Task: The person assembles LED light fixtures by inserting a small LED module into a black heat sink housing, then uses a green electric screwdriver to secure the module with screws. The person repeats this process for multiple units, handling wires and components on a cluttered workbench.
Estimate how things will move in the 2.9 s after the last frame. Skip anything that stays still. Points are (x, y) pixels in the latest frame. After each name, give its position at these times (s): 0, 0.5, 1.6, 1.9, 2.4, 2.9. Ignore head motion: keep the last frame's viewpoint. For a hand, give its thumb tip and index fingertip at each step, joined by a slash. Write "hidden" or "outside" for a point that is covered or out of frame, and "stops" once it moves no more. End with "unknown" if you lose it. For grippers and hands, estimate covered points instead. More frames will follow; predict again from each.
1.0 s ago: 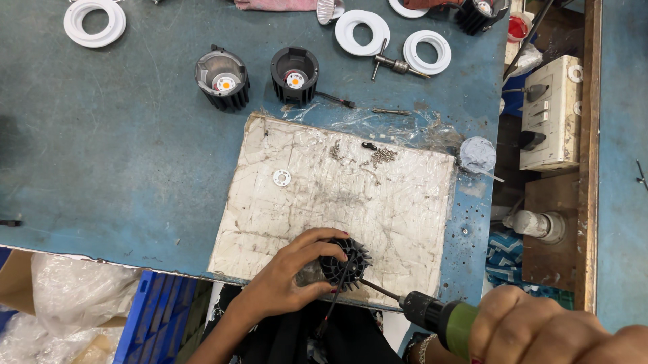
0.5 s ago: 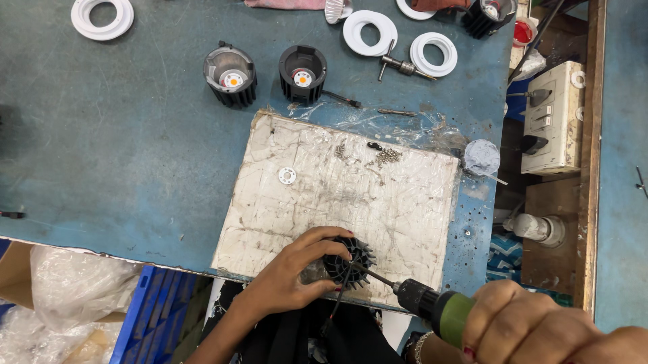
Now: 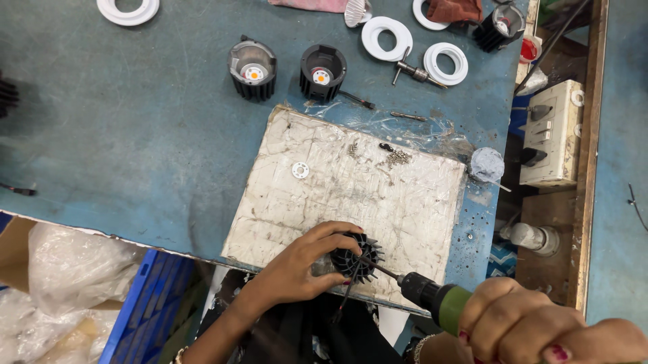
green electric screwdriver: (474, 316) (494, 347) (479, 333) (505, 331) stops
left hand: (343, 284)/(355, 254) (343, 285)/(354, 254) (356, 285)/(347, 222) stops
right hand: (575, 357)/(565, 352) (487, 326)/(444, 324) (471, 288)/(488, 302) (518, 291)/(530, 306) (515, 294)/(530, 303) (510, 288)/(527, 293)

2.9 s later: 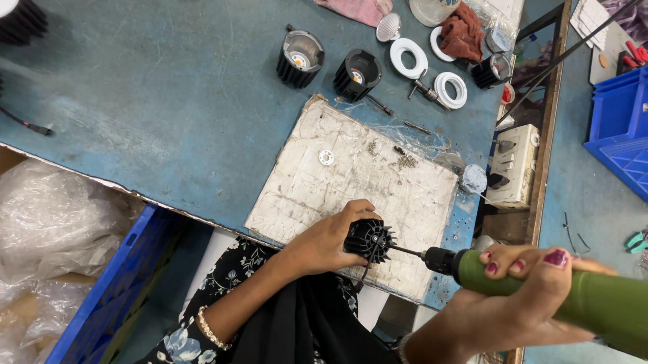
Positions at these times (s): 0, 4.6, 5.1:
green electric screwdriver: (547, 286) outside outside
black finned heat sink housing: (367, 240) (375, 7) (375, 7)
left hand: (367, 268)/(369, 207) (330, 96)/(303, 71) (294, 136)/(278, 115)

